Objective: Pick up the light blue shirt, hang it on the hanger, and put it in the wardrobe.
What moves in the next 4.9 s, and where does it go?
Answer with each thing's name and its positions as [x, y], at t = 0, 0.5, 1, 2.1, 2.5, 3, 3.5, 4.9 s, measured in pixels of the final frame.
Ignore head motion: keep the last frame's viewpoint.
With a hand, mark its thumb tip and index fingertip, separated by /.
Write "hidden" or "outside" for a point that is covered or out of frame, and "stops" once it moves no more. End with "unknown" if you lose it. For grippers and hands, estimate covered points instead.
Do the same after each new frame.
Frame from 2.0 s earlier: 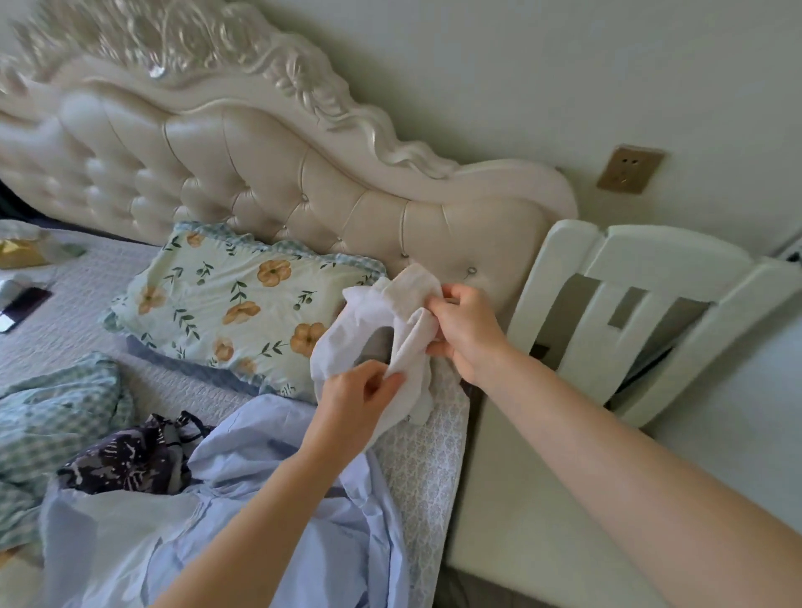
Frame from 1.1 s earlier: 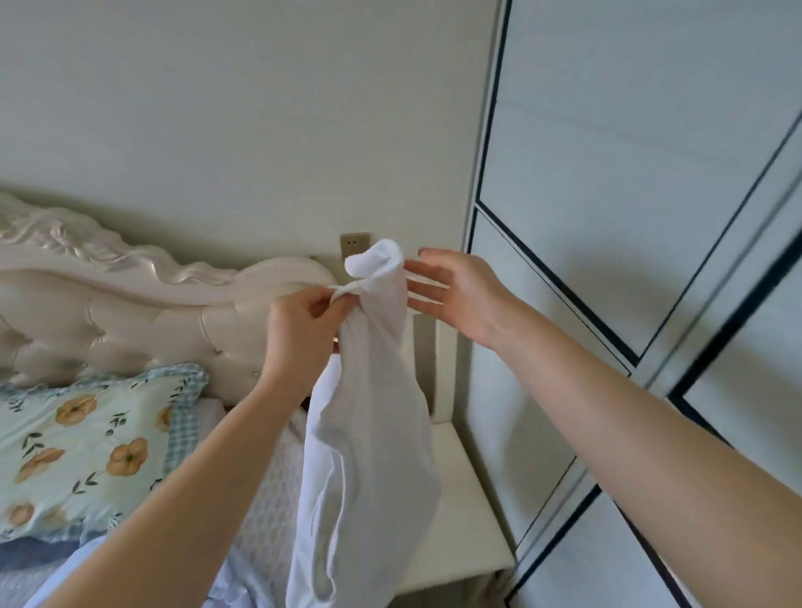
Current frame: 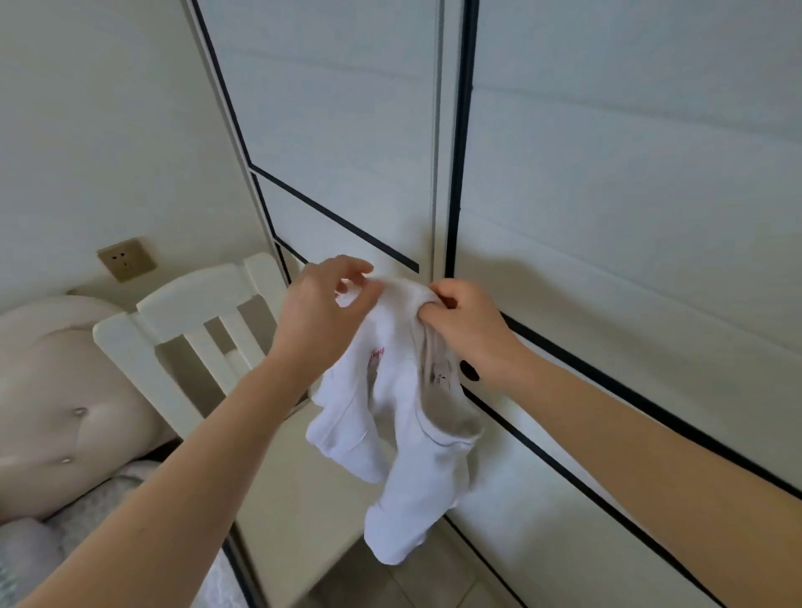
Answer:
white T-shirt with red lettering: [401, 414] [499, 486] [600, 557] outside outside hidden hidden hidden
left hand: [377, 279]/[373, 270] [516, 380]/[513, 354] [655, 459]/[654, 455] outside outside unknown
right hand: [419, 307]/[419, 318] [503, 355]/[508, 339] [650, 550]/[657, 543] outside unknown

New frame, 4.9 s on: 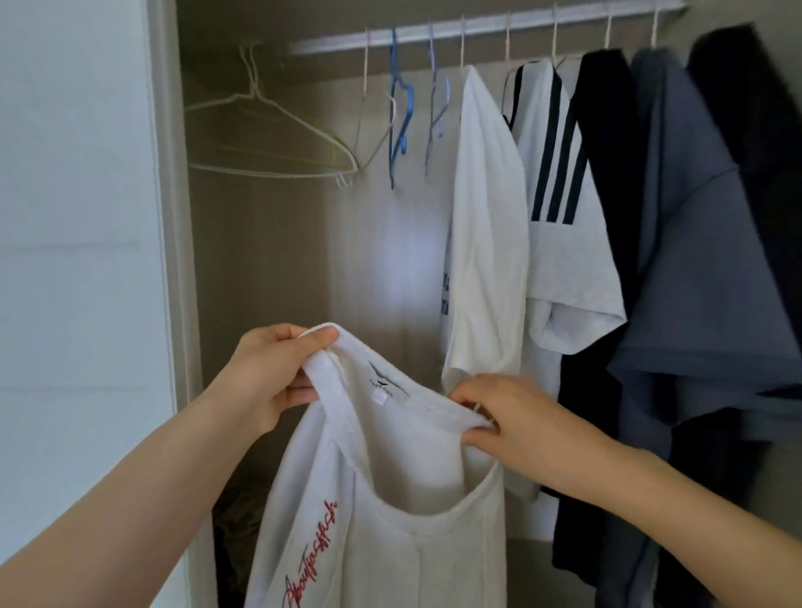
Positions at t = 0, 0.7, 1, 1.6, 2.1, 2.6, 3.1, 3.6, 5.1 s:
white T-shirt with red lettering: [395, 520] [381, 375] [380, 341] [379, 315] [374, 312] [378, 394] [411, 499] outside outside
lavender wire hanger: [435, 113] [435, 113] [432, 105] [426, 116] [435, 92] [440, 139] [498, 279] [651, 364] [577, 427]
left hand: [337, 329]/[328, 341] [351, 213]/[337, 226] [356, 179]/[342, 189] [360, 176]/[347, 187] [358, 167]/[346, 178] [361, 218]/[348, 230] [383, 272]/[371, 292] [437, 272]/[415, 294] [286, 380]/[285, 419]
right hand: [458, 430]/[446, 416] [452, 96]/[440, 86] [458, 74]/[447, 64] [456, 125]/[448, 112] [464, 108]/[456, 109] [463, 153]/[461, 155] [520, 266]/[523, 283] [714, 340]/[747, 363] [761, 393]/[749, 431]

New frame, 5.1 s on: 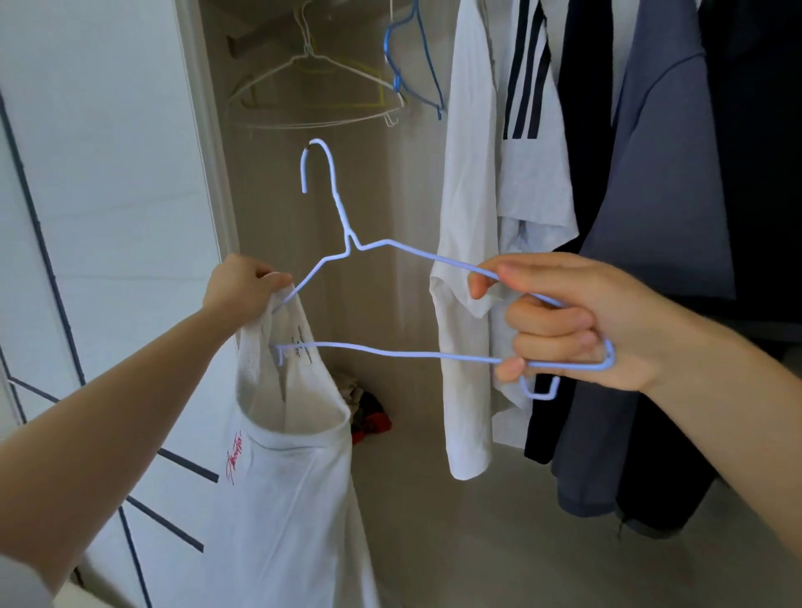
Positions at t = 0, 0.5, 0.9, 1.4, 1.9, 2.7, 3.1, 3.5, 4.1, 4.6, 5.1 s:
white T-shirt with red lettering: [291, 470] [305, 451] [311, 400] [339, 368] [339, 367] [287, 401] [324, 398] [358, 384] [323, 374] [356, 326] [408, 264]
lavender wire hanger: [376, 295] [362, 316] [399, 225] [380, 219] [377, 201] [264, 198] [318, 214] [338, 189] [327, 184] [326, 138] [370, 55]
left hand: [287, 277]/[275, 297] [340, 248]/[344, 268] [342, 208]/[351, 200] [359, 152]/[378, 176] [376, 140]/[344, 182] [264, 178]/[231, 213] [314, 196]/[290, 233] [254, 206]/[223, 246] [251, 200]/[223, 238] [246, 177]/[208, 210] [310, 131]/[304, 168]
right hand: [491, 274]/[471, 299] [443, 323]/[440, 345] [520, 246]/[512, 271] [487, 265]/[485, 294] [523, 227]/[477, 250] [465, 339]/[479, 345] [418, 241]/[413, 261] [462, 210]/[473, 232] [427, 213]/[471, 247] [476, 168]/[455, 191] [542, 7]/[516, 46]

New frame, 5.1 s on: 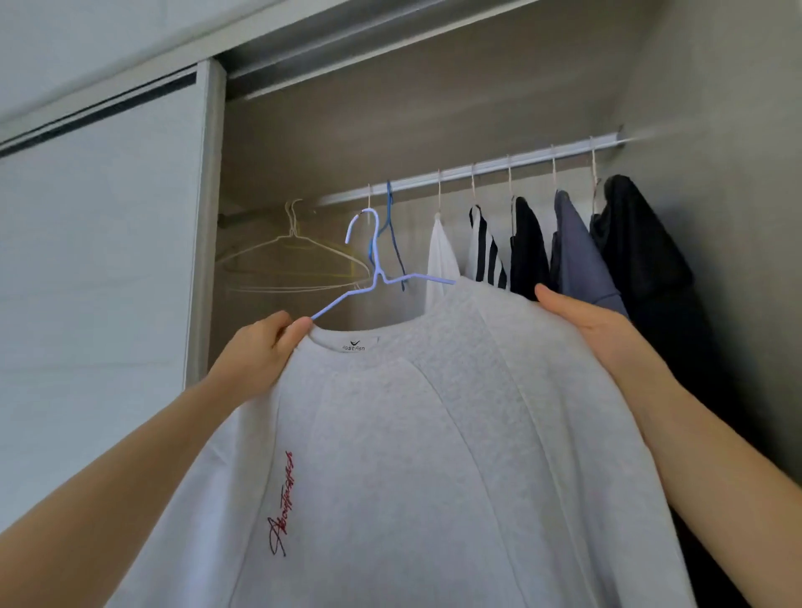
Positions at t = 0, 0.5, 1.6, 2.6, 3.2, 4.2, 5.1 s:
white T-shirt with red lettering: [407, 464] [432, 421] [390, 354] [399, 384] [363, 405] [363, 405] hidden
lavender wire hanger: [380, 281] [395, 238] [393, 195] [393, 222] [393, 222] hidden hidden
left hand: [303, 317]/[291, 346] [401, 313]/[409, 303] [375, 315]/[377, 310] [376, 366]/[377, 352] [319, 473]/[322, 450] outside unknown
right hand: [532, 291]/[509, 304] [434, 220]/[439, 231] [393, 221]/[396, 216] [400, 274]/[401, 231] [379, 453]/[376, 419] outside unknown

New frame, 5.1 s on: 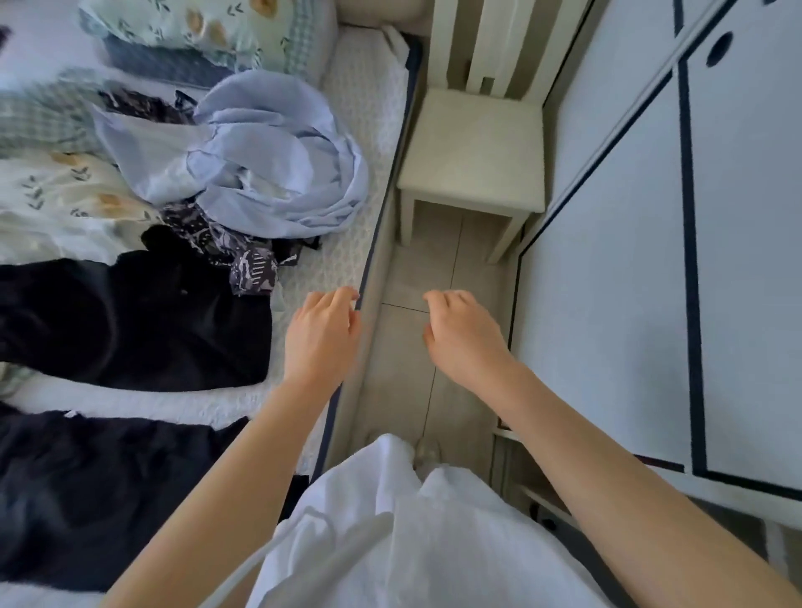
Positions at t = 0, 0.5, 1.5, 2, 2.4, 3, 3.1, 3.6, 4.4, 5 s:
light blue shirt: [257, 157] [257, 157] [252, 141] [258, 163] [257, 165] [255, 135] [258, 128] [272, 123] [334, 52] outside
left hand: [350, 309]/[352, 299] [268, 225]/[270, 223] [320, 188]/[312, 159] [304, 205]/[310, 201] [292, 188]/[294, 191] [301, 168]/[300, 173] [298, 162]/[297, 169] [281, 150]/[285, 157] outside outside
right hand: [432, 319]/[431, 299] [362, 211]/[358, 206] [338, 143]/[344, 142] [335, 158]/[349, 148] [344, 162]/[346, 169] [340, 129]/[338, 128] [336, 108]/[329, 105] [334, 65]/[330, 50] outside outside

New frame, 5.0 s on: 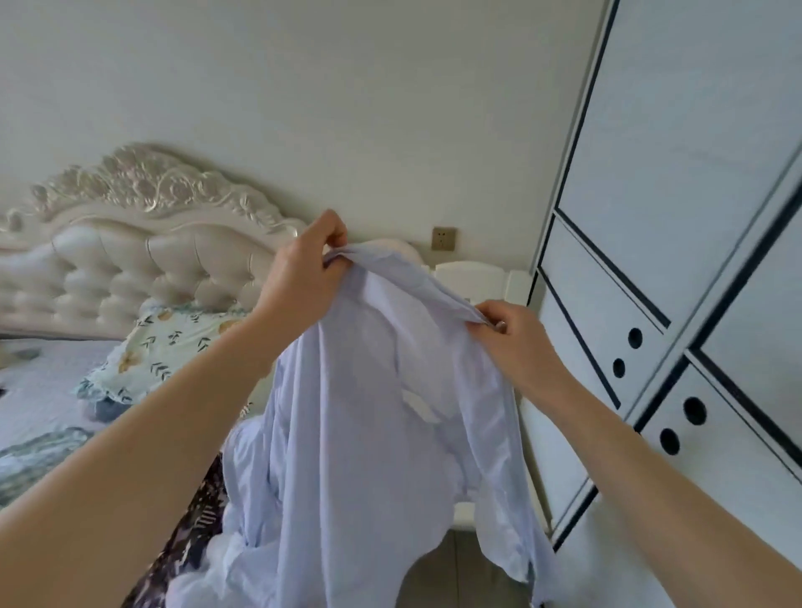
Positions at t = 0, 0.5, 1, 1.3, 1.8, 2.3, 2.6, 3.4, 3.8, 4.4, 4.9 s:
light blue shirt: [370, 445] [427, 369] [493, 382] [480, 389] [489, 389] [509, 405] [538, 405] [538, 460] [555, 517] outside hidden
left hand: [332, 262]/[337, 252] [440, 189]/[452, 172] [391, 277]/[377, 271] [327, 249]/[329, 255] [324, 245]/[302, 262] [464, 370]/[431, 297] [491, 386]/[495, 358] [421, 297]/[441, 296] [577, 280]/[604, 275] outside unknown
right hand: [472, 322]/[464, 335] [485, 211]/[493, 233] [535, 179]/[526, 174] [559, 206]/[559, 217] [580, 178]/[573, 186] [561, 171]/[550, 171] [615, 172]/[607, 173] [634, 312]/[623, 295] [614, 395]/[666, 435] unknown

